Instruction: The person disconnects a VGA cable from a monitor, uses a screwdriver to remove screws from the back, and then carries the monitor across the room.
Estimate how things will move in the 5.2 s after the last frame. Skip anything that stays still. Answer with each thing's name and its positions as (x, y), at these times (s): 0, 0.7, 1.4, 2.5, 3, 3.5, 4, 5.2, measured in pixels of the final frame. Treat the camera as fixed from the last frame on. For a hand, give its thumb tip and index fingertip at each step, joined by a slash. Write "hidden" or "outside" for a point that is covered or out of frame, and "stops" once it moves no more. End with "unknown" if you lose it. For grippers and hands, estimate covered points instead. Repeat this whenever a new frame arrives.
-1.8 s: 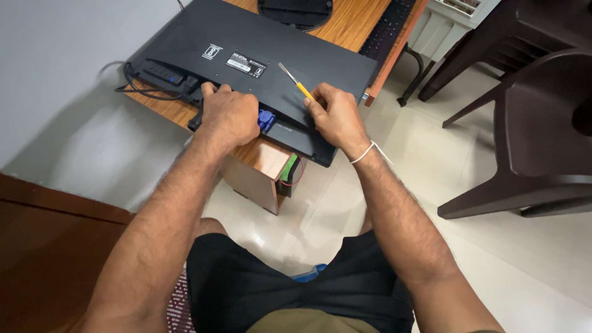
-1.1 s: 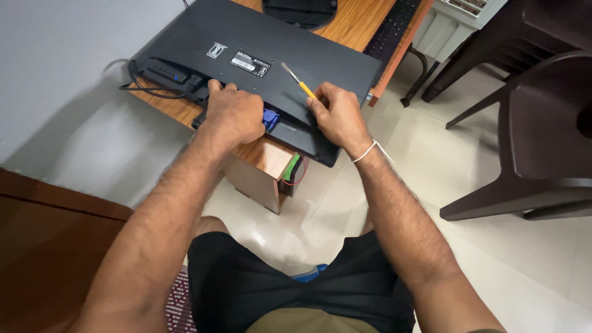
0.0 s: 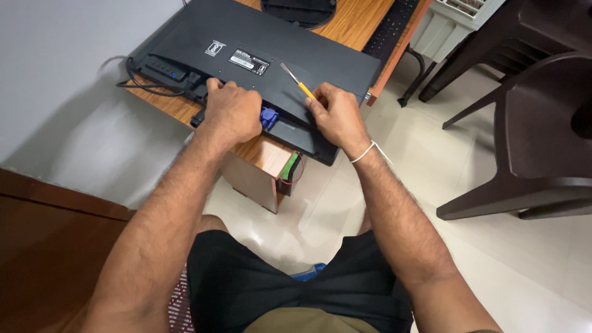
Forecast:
green-handled screwdriver with yellow shaft: (314, 98) (316, 98) (307, 127) (269, 196) (265, 196) (264, 197) (250, 194) (244, 197)
left hand: (249, 122)/(249, 117) (253, 130)/(251, 131) (250, 120)/(249, 120) (247, 122)/(252, 123) (246, 123)/(251, 122) (246, 123)/(251, 123) (246, 122)/(251, 123) (242, 137)/(241, 133)
right hand: (307, 100)/(315, 101) (310, 100)/(317, 101) (299, 122)/(298, 126) (274, 171)/(258, 173) (271, 172)/(258, 172) (271, 171)/(257, 172) (260, 170)/(251, 170) (249, 169)/(244, 174)

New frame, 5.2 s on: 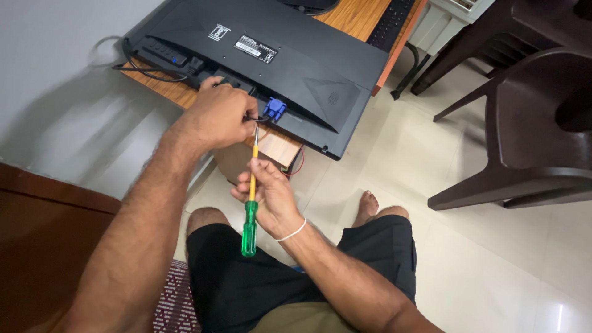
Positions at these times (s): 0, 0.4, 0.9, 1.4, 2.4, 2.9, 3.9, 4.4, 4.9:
green-handled screwdriver with yellow shaft: (253, 190) (248, 180) (249, 178) (244, 178) (244, 179) (290, 226) (341, 115) (357, 59) (348, 15)
left hand: (251, 128)/(250, 123) (248, 126)/(250, 121) (249, 127)/(251, 123) (249, 129)/(250, 124) (252, 123)/(251, 119) (259, 112)/(259, 114) (253, 113)/(255, 111) (254, 110)/(255, 108) (257, 114)/(255, 110)
right hand: (257, 161)/(252, 166) (258, 155)/(251, 157) (259, 152)/(251, 153) (259, 146)/(246, 149) (254, 151)/(249, 154) (282, 211)/(281, 208) (330, 106)/(332, 106) (346, 55)/(351, 58) (326, 11)/(328, 6)

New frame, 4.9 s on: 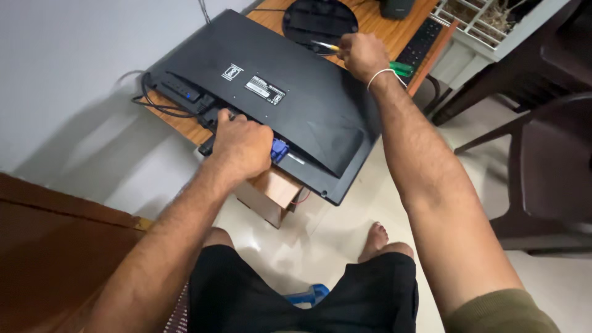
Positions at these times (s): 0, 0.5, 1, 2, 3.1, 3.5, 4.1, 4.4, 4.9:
green-handled screwdriver with yellow shaft: (359, 57) (346, 51) stops
left hand: (258, 154)/(257, 149) (257, 149)/(259, 148) (261, 153)/(259, 150) (265, 158)/(260, 155) (273, 164)/(272, 160) (279, 165)/(274, 166) (274, 170)/(275, 162) (273, 168)/(273, 160) (276, 180)/(273, 163)
right hand: (338, 52)/(340, 48) (326, 49)/(328, 45) (324, 48)/(323, 39) (289, 164)/(279, 154) (299, 161)/(289, 146) (300, 161)/(291, 149) (294, 164)/(282, 153) (296, 167)/(280, 154) (302, 172)/(280, 158)

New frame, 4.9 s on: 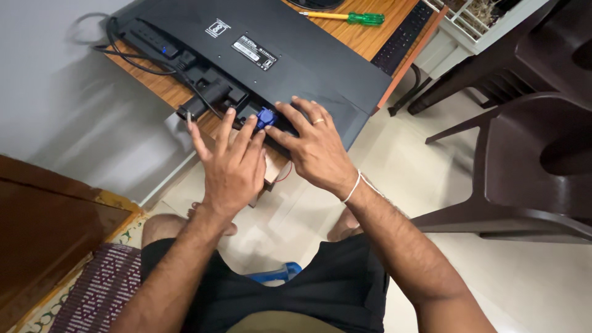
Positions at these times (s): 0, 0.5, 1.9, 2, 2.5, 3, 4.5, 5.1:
left hand: (262, 152)/(260, 132) (262, 151)/(260, 133) (257, 144)/(254, 131) (254, 140)/(251, 127) (250, 136)/(254, 120) (252, 136)/(253, 117) (256, 138)/(254, 120) (248, 135)/(249, 124)
right hand: (291, 145)/(269, 127) (295, 147)/(268, 126) (293, 146)/(264, 127) (294, 147)/(266, 126) (276, 154)/(265, 128) (272, 160)/(267, 128) stops

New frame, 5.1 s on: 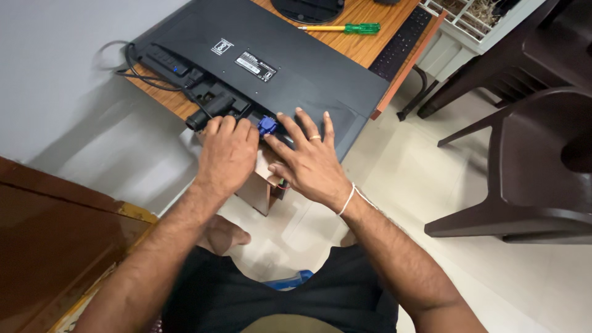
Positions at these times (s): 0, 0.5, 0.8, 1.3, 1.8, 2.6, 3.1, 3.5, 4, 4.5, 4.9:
right hand: (272, 167)/(268, 138) (270, 170)/(265, 133) (271, 169)/(265, 135) (279, 161)/(266, 134) (277, 161)/(265, 135) (282, 163)/(268, 133) (279, 161)/(266, 133) (282, 162)/(267, 134) (279, 173)/(267, 131) (279, 180)/(267, 132) (276, 164)/(266, 132)

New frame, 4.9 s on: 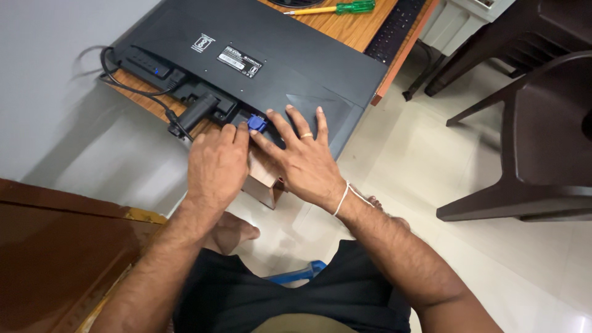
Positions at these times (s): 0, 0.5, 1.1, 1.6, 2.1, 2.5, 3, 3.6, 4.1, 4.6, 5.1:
VGA cable with blue connector: (256, 123) (254, 128) (249, 145) (74, 58) outside outside outside outside outside outside outside
left hand: (242, 144)/(243, 125) (241, 147)/(243, 129) (228, 157)/(228, 149) (69, 103)/(61, 97) (21, 54)/(22, 39) outside outside outside outside outside outside
right hand: (269, 166)/(256, 133) (273, 162)/(266, 123) (274, 161)/(268, 119) (271, 161)/(265, 117) (287, 138)/(288, 98) (336, 58)/(338, 26) outside outside (352, 71)/(349, 69) outside outside

